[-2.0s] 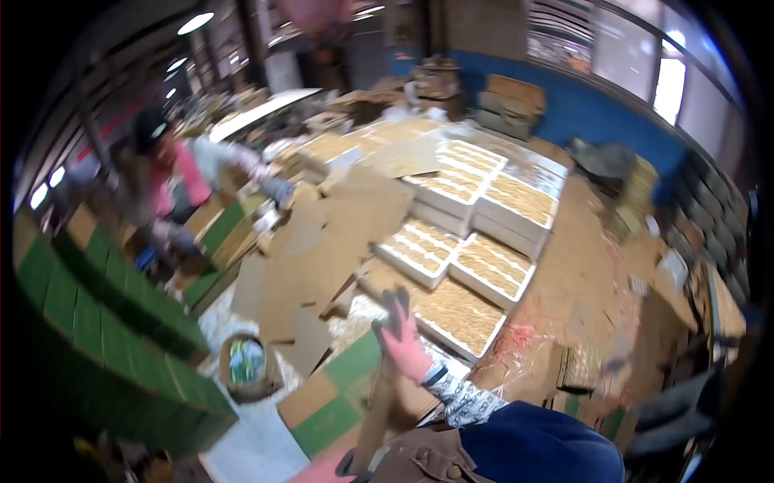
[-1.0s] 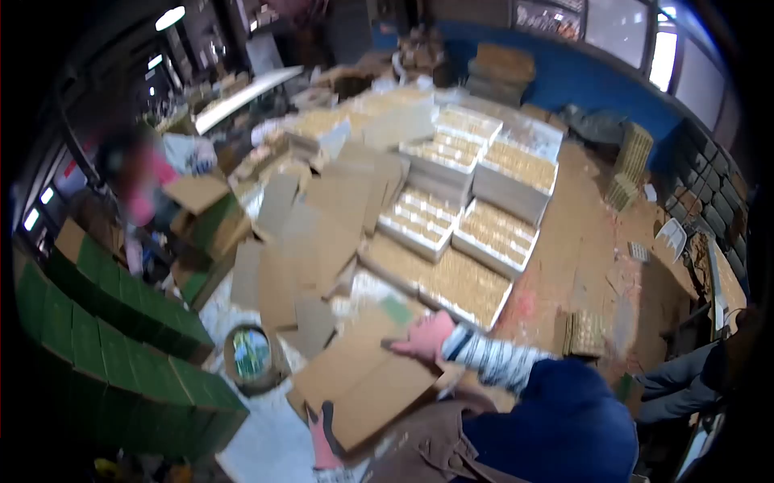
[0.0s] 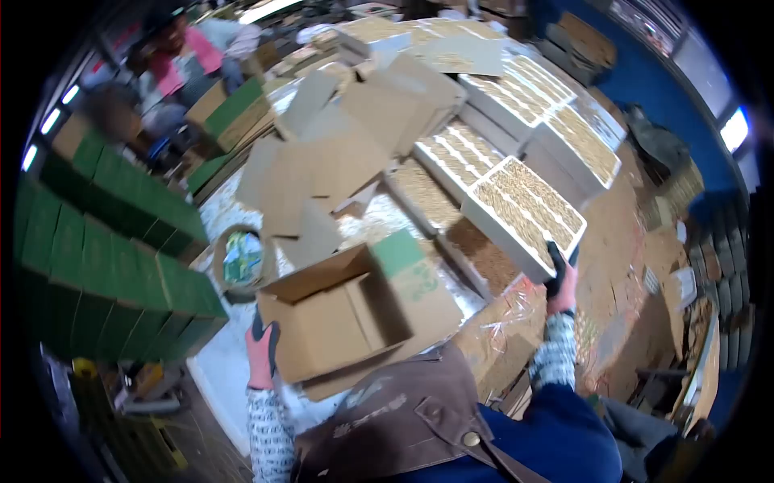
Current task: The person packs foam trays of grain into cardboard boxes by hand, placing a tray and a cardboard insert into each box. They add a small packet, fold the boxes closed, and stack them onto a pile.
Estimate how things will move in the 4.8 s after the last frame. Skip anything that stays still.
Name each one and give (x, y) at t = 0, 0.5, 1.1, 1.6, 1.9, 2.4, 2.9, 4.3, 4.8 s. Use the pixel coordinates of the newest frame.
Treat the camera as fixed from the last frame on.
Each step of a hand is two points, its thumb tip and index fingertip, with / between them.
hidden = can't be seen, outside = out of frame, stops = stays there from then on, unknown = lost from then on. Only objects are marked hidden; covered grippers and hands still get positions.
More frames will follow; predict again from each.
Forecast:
green and brown cardboard box: (333, 316) (358, 340) (331, 321) (329, 329) (329, 329) (327, 333) (333, 333) hidden hidden
green and brown cardboard box: (409, 284) (409, 284) (409, 284) (409, 284) (409, 284) (409, 284) (409, 284) (409, 284) (338, 328)
white foam tray of grain: (526, 215) (309, 304) (313, 322) (313, 322) (313, 322) hidden hidden hidden hidden
flat cardboard insert: hidden hidden (271, 237) (316, 202) (316, 176) (312, 338) hidden hidden hidden
small green packet: hidden hidden hidden (233, 257) (206, 268) hidden hidden hidden hidden
left hand: (272, 324)/(266, 312) (273, 331)/(271, 318) (262, 335)/(251, 316) (248, 270)/(236, 255) (215, 282)/(206, 263) (267, 365)/(245, 348) (297, 364)/(276, 336) unknown
right hand: (552, 247)/(558, 237) (375, 300)/(369, 266) (327, 260)/(343, 252) (353, 201)/(354, 179) (378, 192)/(372, 167) (369, 356)/(360, 348) (360, 309)/(376, 279) unknown

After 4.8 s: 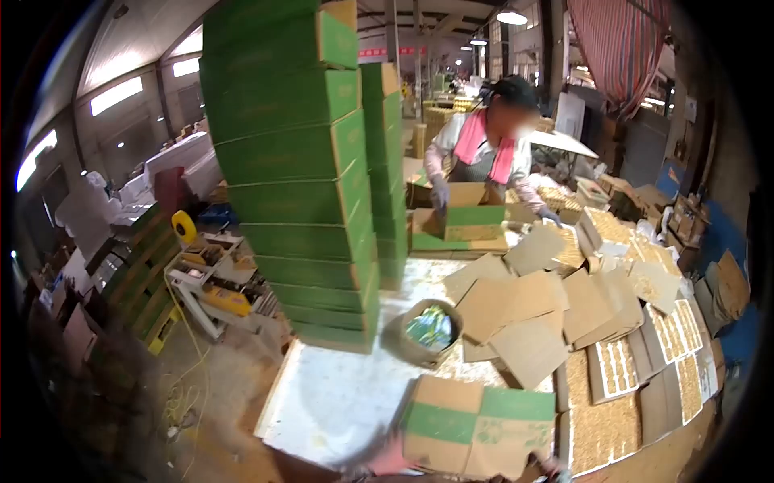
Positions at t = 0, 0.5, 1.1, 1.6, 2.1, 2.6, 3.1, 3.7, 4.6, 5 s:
green and brown cardboard box: (479, 429) (529, 452) (504, 426) (498, 420) (474, 433) (478, 433) (485, 437) (469, 450) (469, 450) (478, 431)
white foam tray of grain: (614, 368) (614, 368) (614, 368) (614, 368) (617, 364) (599, 368) (494, 429) (479, 429) hidden hidden
flat cardboard insert: (530, 350) (530, 350) (530, 350) (530, 350) (530, 350) (530, 350) (530, 350) (502, 356) (487, 408) (477, 433)
left hand: (418, 448)/(403, 413) outside/(484, 466) (463, 436)/(461, 395) (451, 417)/(442, 398) (451, 405)/(441, 392) (453, 402)/(451, 392) (454, 411)/(450, 396) (434, 352)/(426, 340) (458, 435)/(459, 409) (432, 436)/(425, 414)
right hand: (534, 435)/(547, 430) (600, 409)/(616, 395) (536, 394)/(528, 382) (546, 456)/(559, 446) (621, 372)/(631, 390) (619, 409)/(623, 396) (529, 443)/(551, 415) (532, 361)/(542, 357) (537, 443)/(531, 440) (528, 449)/(518, 444)

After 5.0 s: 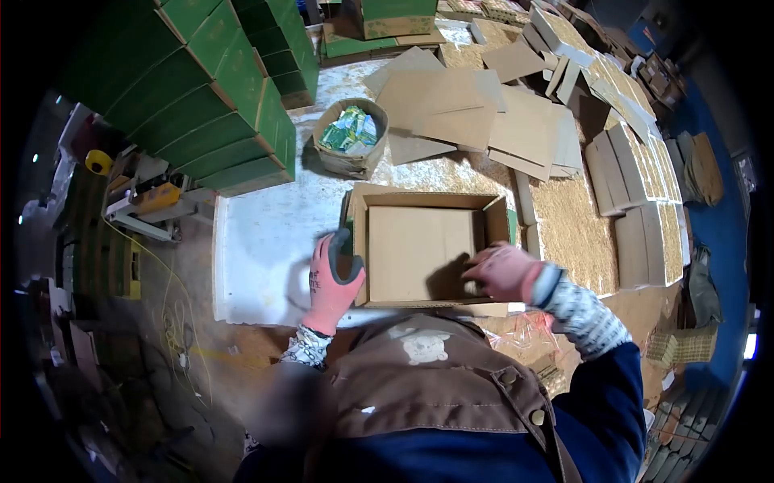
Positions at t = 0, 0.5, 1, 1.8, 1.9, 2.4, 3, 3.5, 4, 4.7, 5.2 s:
green and brown cardboard box: (427, 250) (438, 246) (271, 224) (261, 237) stops
green and brown cardboard box: (509, 229) (509, 229) (509, 229) (482, 284) (499, 285) (474, 264) (478, 261) (455, 257) (462, 250) (430, 278) (444, 252)
white foam tray of grain: (577, 256) (577, 256) (577, 256) (577, 256) (577, 256) (577, 256) (577, 256) (577, 256) (589, 265) (475, 227) (450, 246)
left hand: (359, 266)/(343, 237) (390, 261)/(363, 235) (362, 289)/(336, 267) (391, 340)/(398, 302) (403, 346)/(417, 312) (418, 337)/(440, 301) (426, 249)/(406, 207) (402, 240)/(396, 218) (410, 231)/(402, 213) (384, 224)/(387, 212) (394, 228)/(389, 211)
right hand: (488, 277)/(474, 268) (477, 252)/(481, 238) (286, 226)/(298, 225) (584, 259)/(589, 246) (570, 243)/(589, 236) (466, 279)/(458, 248) (519, 255)/(542, 240) (551, 294)/(571, 289) (595, 295)/(608, 298) (538, 252)/(543, 220) (507, 279)/(531, 245)

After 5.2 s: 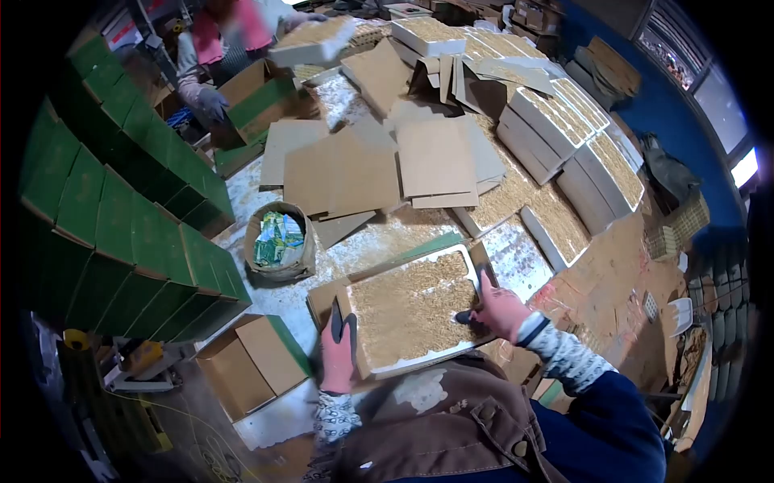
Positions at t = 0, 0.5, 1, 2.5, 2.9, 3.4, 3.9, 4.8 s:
green and brown cardboard box: (409, 316) (400, 316) (400, 316) (400, 316) (407, 309) (283, 343) (238, 365) (239, 367)
green and brown cardboard box: (327, 298) (327, 298) (327, 298) (327, 298) (327, 298) (327, 298) (327, 298) (481, 297)
white foam tray of grain: (411, 309) (396, 315) (396, 315) hidden hidden hidden hidden hidden
flat cardboard insert: (435, 157) (434, 152) (446, 160) (393, 323) (334, 342) (271, 357) (224, 381) (226, 378)
left hand: (352, 323)/(342, 307) (306, 315)/(293, 305) (270, 256)/(262, 250) (325, 349)/(316, 330) (372, 339)/(344, 329) (214, 414)/(216, 399) (232, 419)/(232, 406) (429, 412)/(420, 374)
right hand: (476, 313)/(483, 271) (447, 175)/(474, 154) (481, 154)/(484, 145) (473, 291)/(459, 259) (440, 291)/(442, 280) (312, 317)/(307, 313) (268, 348)/(275, 334) (509, 235)/(528, 207)

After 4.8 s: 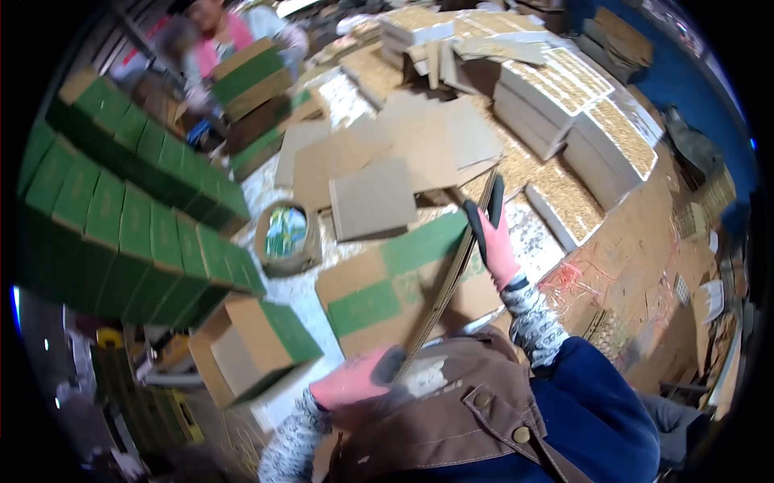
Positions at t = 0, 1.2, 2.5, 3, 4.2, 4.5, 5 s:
green and brown cardboard box: (450, 275) (417, 279) (387, 329) (385, 291) (387, 329) (376, 302) (394, 302)
white foam tray of grain: (484, 187) (484, 187) (384, 243) (402, 291) hidden hidden hidden
flat cardboard insert: (373, 200) (373, 200) (373, 200) (373, 200) (365, 287) (202, 370) (202, 370)
left hand: (398, 391)/(395, 353) (360, 318)/(350, 292) (336, 290)/(329, 277) (339, 313)/(321, 288) (367, 335)/(349, 309) (334, 338)/(309, 325) (369, 331)/(342, 303)
right hand: (480, 210)/(503, 180) (458, 292)/(469, 268) (467, 260)/(455, 241) (448, 291)/(450, 253) (429, 301)/(416, 298) (454, 296)/(434, 288) (425, 273)/(432, 236)

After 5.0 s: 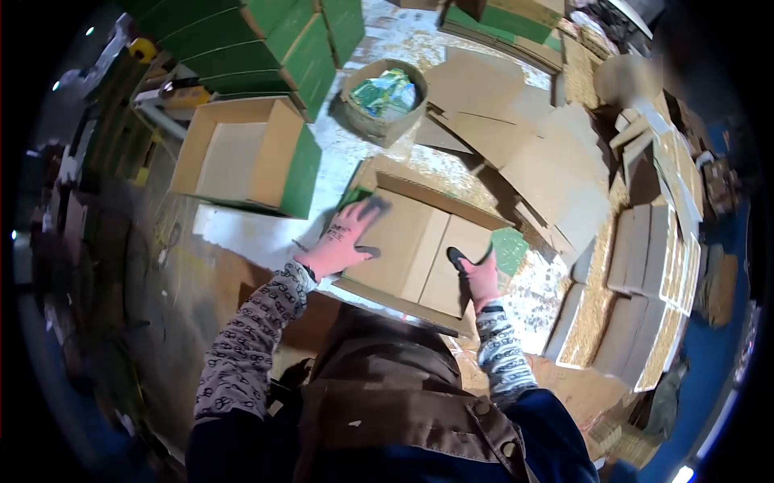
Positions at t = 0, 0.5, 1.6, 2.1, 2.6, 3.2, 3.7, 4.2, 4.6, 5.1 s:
green and brown cardboard box: (417, 254) (373, 186) (231, 140) stops
green and brown cardboard box: (498, 248) (498, 248) (432, 264) (472, 309) (431, 253) (477, 252) (458, 282) (454, 282) (432, 298) (458, 268)
white foam tray of grain: (583, 326) (583, 326) (583, 326) (583, 326) (583, 326) (583, 326) (583, 328) (580, 321) (480, 262) (451, 268)
left hand: (371, 254)/(377, 208) (235, 219)/(243, 196) (342, 312)/(342, 255) (389, 325)/(396, 290) (408, 267)/(384, 193) (375, 227)/(390, 210) (397, 226)/(397, 212) (412, 228)/(410, 210) (398, 220)/(399, 201) (387, 110)/(380, 93)
right hand: (460, 257)/(496, 237) (467, 223)/(447, 207) (506, 338)/(506, 330) (560, 304)/(594, 284) (428, 250)/(453, 200) (493, 352)/(508, 334) (581, 355)/(583, 362) (581, 389)/(590, 370) (528, 312)/(548, 282) (494, 284)/(508, 277)

